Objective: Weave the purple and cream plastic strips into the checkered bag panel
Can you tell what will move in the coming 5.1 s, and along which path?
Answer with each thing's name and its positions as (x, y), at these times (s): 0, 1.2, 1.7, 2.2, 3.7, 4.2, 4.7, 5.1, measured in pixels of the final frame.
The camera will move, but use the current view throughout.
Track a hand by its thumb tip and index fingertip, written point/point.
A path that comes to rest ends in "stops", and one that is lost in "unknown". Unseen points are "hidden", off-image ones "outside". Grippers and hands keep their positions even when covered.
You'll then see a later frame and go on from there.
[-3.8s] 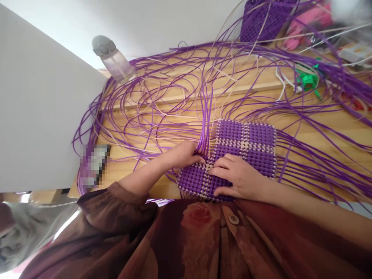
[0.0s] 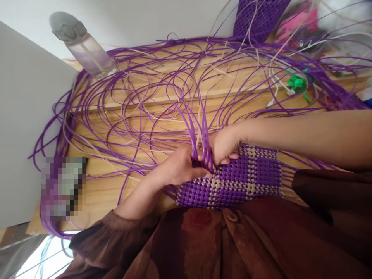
purple and cream checkered woven panel: (232, 178) (234, 169) (232, 173) (230, 173) (229, 172) (231, 173) (228, 174) (226, 175)
cream plastic strip: hidden hidden hidden (208, 151) hidden (215, 155) (214, 159) (218, 164)

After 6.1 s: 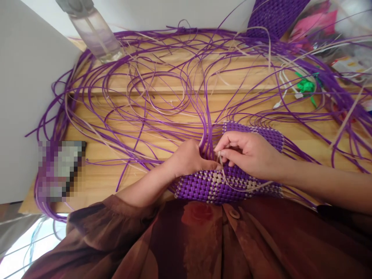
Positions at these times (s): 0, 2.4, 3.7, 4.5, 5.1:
left hand: (220, 167)/(213, 161) (227, 169)/(218, 163) (227, 167)/(218, 160) (227, 167)/(222, 163) (227, 161)/(218, 163)
right hand: (222, 154)/(218, 154) (209, 151)/(226, 151) (207, 156)/(227, 154) (238, 154)/(230, 154) (237, 164)/(235, 165)

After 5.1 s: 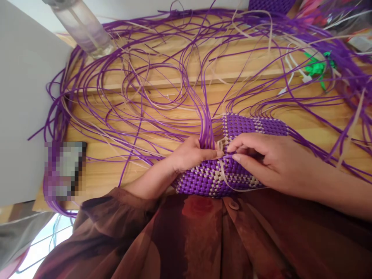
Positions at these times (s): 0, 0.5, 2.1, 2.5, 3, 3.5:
cream plastic strip: (223, 174) (223, 173) (229, 155) (220, 144) (226, 135) (225, 136)
purple plastic strip: (228, 153) (229, 157) hidden hidden (245, 161) (230, 149)
right hand: (237, 158)/(234, 159) (233, 158)/(234, 160) (237, 148)/(237, 155) (224, 140)/(226, 143) (258, 167)/(262, 169) (232, 154)/(232, 156)

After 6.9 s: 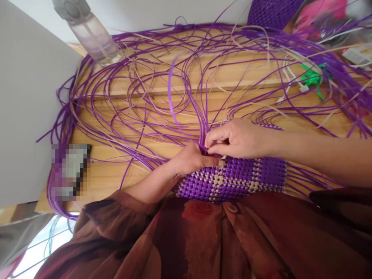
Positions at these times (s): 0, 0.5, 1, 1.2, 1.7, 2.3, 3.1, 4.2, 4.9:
purple plastic strip: (170, 97) hidden hidden hidden hidden hidden hidden (158, 133) (169, 124)
left hand: (227, 164)/(222, 157) (224, 159)/(219, 153) (225, 157)/(218, 157) (224, 157)/(216, 157) (225, 157)/(216, 158) (223, 157)/(216, 156) (216, 158)/(210, 159) (185, 162)/(185, 175) (222, 165)/(217, 157)
right hand: (212, 150)/(212, 153) (210, 150)/(208, 153) (223, 151)/(216, 152) (221, 153)/(221, 155) (225, 153)/(221, 157) (225, 154)/(229, 156) (221, 161)/(217, 163) (219, 157)/(216, 161) (223, 158)/(226, 163)

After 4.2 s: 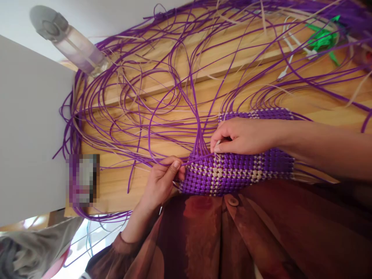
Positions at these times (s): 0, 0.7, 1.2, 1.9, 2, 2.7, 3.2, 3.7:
purple and cream checkered woven panel: (236, 160) (236, 164) (236, 162) (232, 160) (231, 160) stops
cream plastic strip: (217, 146) (220, 145) (220, 144) (214, 147) (214, 147) (214, 148) (220, 160) (223, 170)
purple plastic strip: (150, 136) (158, 125) (164, 124) (164, 128) stops
left hand: (181, 160)/(183, 172) (217, 159)/(213, 151) (220, 154)/(208, 156) (219, 157)/(204, 158) (218, 157)/(204, 158) (217, 159)/(203, 158) stops
right hand: (215, 150)/(214, 155) (219, 150)/(224, 156) (220, 150)/(222, 155) (220, 161)/(227, 161) (219, 160)/(226, 160) (222, 163)/(226, 163) (230, 173)/(234, 176) (228, 187)/(237, 195)

